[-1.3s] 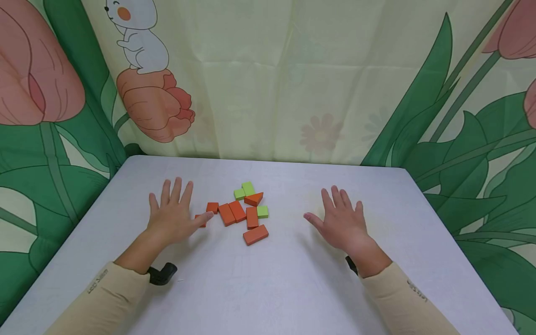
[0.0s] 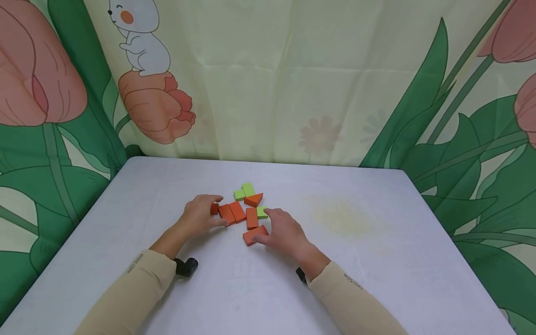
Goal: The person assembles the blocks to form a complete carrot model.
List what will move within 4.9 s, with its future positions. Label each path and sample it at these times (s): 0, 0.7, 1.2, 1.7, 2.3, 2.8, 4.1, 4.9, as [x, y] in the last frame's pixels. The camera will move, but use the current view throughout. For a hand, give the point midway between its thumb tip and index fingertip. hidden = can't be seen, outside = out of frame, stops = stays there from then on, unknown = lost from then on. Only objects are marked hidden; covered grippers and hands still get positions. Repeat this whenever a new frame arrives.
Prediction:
orange rectangular block: [227, 214] [226, 215] [226, 222] [228, 234] [241, 246] [247, 249] [252, 255] [252, 255]
orange rectangular block: [255, 234] [253, 235] [254, 236] [261, 238] [259, 245] [259, 250] [265, 254] [265, 255]
left hand: [228, 211] [228, 214] [227, 221] [230, 235] [244, 247] [249, 250] [242, 224] [237, 211]
right hand: [261, 225] [252, 235] [256, 234] [263, 238] [261, 245] [261, 249] [266, 254] unknown

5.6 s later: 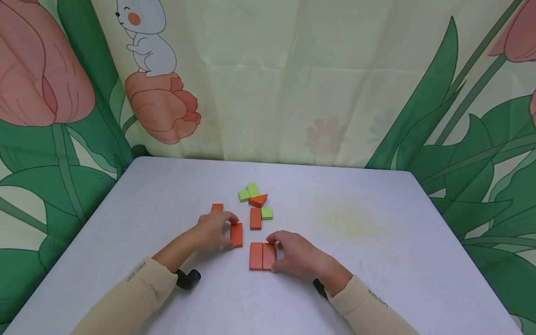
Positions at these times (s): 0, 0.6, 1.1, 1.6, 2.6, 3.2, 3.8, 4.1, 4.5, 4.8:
orange rectangular block: [237, 234] [237, 246] [241, 254] stops
left hand: [239, 235] [240, 247] [243, 255] [244, 257] [241, 260] [244, 211] [250, 187] [254, 186] [256, 190] [256, 191]

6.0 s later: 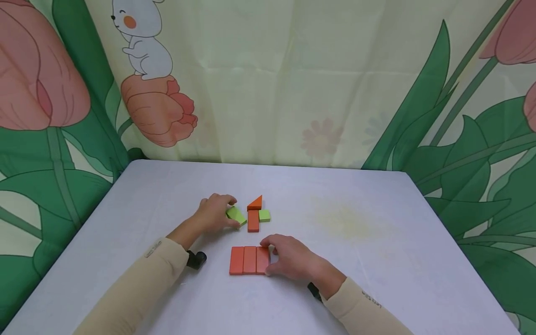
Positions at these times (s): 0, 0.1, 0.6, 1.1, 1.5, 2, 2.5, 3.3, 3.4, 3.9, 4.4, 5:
green rectangular block: [237, 216] [237, 216] [238, 227] [241, 237] [245, 238] [248, 238] stops
left hand: [240, 215] [239, 216] [235, 225] [236, 234] [241, 237] [244, 236] [244, 237] [247, 239] [247, 240] [247, 240] [247, 239] [245, 252]

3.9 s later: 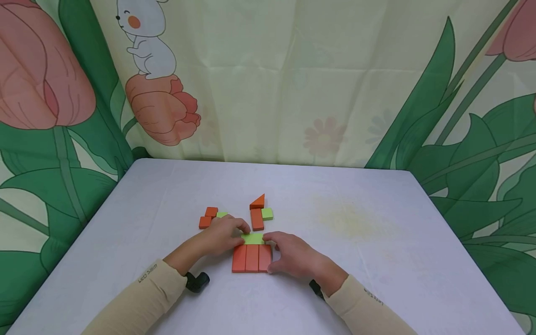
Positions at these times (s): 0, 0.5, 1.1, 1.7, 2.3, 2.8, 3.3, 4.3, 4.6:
left hand: [249, 239] [250, 238] [247, 251] [246, 256] [246, 256] [246, 256] [244, 250] [219, 217] [219, 215]

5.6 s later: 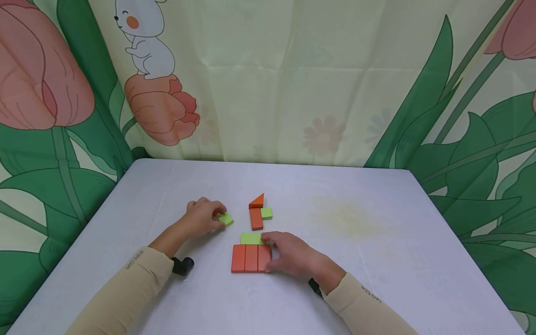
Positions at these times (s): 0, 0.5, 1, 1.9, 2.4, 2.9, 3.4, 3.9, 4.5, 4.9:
green square block: [226, 219] [233, 222] [239, 226] stops
left hand: [227, 221] [233, 223] [241, 228] [241, 229] [240, 229] [242, 236] [245, 246] stops
right hand: [264, 255] [264, 254] [264, 254] [265, 253] [265, 254] [265, 253] [265, 254] [266, 240] [270, 218] [274, 220]

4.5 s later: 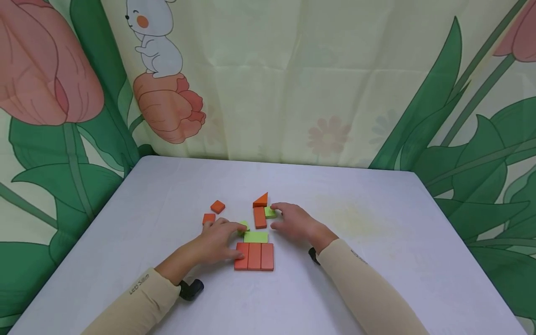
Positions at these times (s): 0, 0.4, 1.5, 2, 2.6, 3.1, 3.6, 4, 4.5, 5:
green square block: [271, 212] [272, 216] [271, 225] stops
right hand: [273, 217] [278, 219] [274, 224] [272, 227] [271, 228] [272, 228] [273, 237] [270, 240] stops

